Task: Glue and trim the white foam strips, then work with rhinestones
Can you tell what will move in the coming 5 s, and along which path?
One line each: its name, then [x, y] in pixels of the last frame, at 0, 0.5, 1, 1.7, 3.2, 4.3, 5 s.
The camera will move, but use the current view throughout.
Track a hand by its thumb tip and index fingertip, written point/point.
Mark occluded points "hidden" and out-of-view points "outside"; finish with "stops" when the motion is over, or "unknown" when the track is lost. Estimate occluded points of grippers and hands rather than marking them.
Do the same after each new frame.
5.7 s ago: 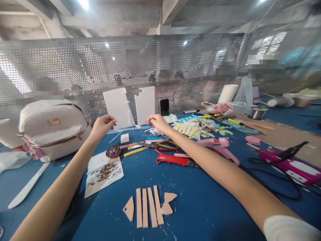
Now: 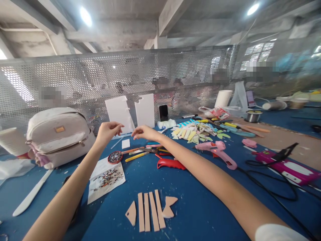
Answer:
scissors with red and yellow handles: [155, 151] [155, 151] [155, 151] [155, 151] [159, 150] [161, 132] [148, 133]
thin clear thread: [126, 129] [128, 128] [130, 129] [132, 127] [129, 135] [127, 131] [127, 130]
right hand: [131, 137]/[131, 136] [132, 130]/[132, 130] [133, 129]/[133, 129] [133, 131]/[134, 130] [160, 153]/[162, 152] [162, 136]/[164, 129] [150, 135]/[150, 129]

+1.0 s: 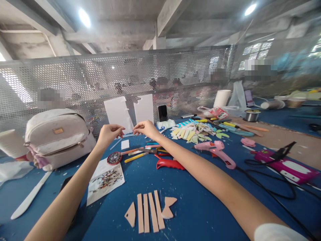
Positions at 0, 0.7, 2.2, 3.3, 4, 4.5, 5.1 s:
scissors with red and yellow handles: [154, 151] [154, 151] [158, 151] [160, 133] [147, 133] [153, 146] [162, 153]
thin clear thread: [129, 129] [131, 127] [129, 136] [126, 132] [127, 130] [124, 126] [132, 124]
left hand: [125, 128]/[124, 128] [129, 127]/[127, 125] [130, 135]/[128, 132] [127, 132]/[124, 129] [125, 130]/[122, 127] [122, 125]/[121, 123] [135, 125]/[133, 130]
right hand: [132, 130]/[132, 130] [132, 131]/[133, 131] [160, 153]/[161, 152] [161, 136]/[163, 129] [149, 135]/[149, 129] [158, 149]/[158, 145] [133, 121]/[129, 122]

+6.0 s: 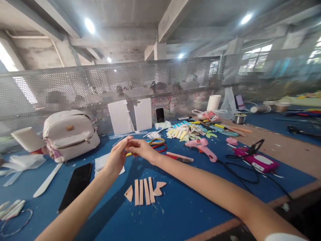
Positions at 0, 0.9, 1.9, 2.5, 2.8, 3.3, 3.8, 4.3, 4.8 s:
thin clear thread: [128, 141] [138, 159] [139, 162] [137, 162] [137, 161] [137, 161] [135, 160] [136, 161] [136, 163]
left hand: [128, 140]/[133, 138] [137, 159]/[140, 164] [141, 165]/[143, 174] [140, 160]/[142, 168] [137, 160]/[139, 162] [135, 159]/[134, 160] [136, 160]/[135, 161] [137, 160]/[136, 161] [137, 162]/[137, 163]
right hand: [124, 148]/[124, 147] [139, 155]/[140, 158] [139, 156]/[140, 159] [137, 159]/[139, 159] [137, 159]/[140, 160] [137, 161]/[139, 162] [138, 157]/[136, 155] [136, 161]/[137, 156] [135, 164]/[137, 157]

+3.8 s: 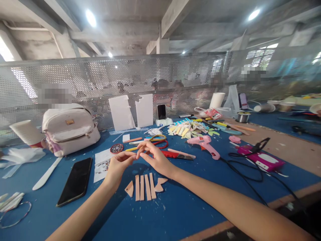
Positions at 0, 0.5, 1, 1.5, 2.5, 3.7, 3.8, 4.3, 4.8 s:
left hand: [138, 155]/[137, 156] [138, 155]/[138, 156] [139, 158]/[139, 158] [138, 157]/[138, 159] [138, 156]/[139, 157] [136, 155]/[137, 156] [136, 154]/[137, 156] [131, 149]/[130, 153] [130, 147]/[129, 151]
right hand: [140, 153]/[138, 150] [138, 157]/[139, 151] [137, 160]/[139, 153] [137, 159]/[138, 154] [136, 157]/[139, 161] [137, 157]/[137, 162] [137, 157]/[137, 163] [137, 158]/[138, 163] [138, 155]/[138, 157]

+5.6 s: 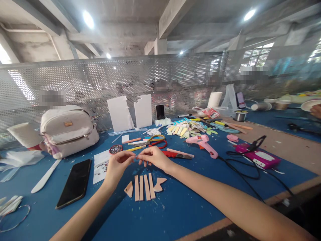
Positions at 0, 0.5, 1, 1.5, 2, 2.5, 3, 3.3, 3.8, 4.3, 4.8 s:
right hand: [136, 156]/[136, 160] [136, 157]/[136, 162] [136, 158]/[138, 161] [136, 155]/[135, 161] [135, 158]/[137, 160] [136, 156]/[139, 157] [137, 160]/[140, 162] [139, 159]/[143, 163] [136, 155]/[138, 156] [135, 156]/[139, 158] [137, 152]/[141, 155]

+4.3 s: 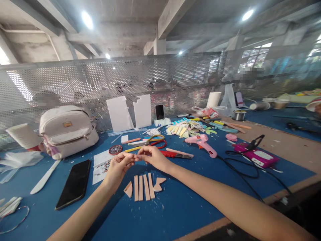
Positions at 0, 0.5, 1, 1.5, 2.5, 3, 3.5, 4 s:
thin clear thread: [137, 156] [138, 155] [139, 154] [143, 148] [139, 151] [139, 147] stops
left hand: [132, 153]/[133, 156] [135, 155]/[134, 159] [135, 155]/[134, 158] [135, 155]/[133, 159] [130, 151]/[131, 154] [127, 150]/[128, 152] stops
right hand: [135, 156]/[138, 158] [136, 152]/[140, 155] [138, 150]/[141, 152] [148, 138]/[150, 141] [141, 148]/[144, 150] [149, 137]/[149, 140] [152, 136]/[148, 135] [153, 135]/[150, 134]

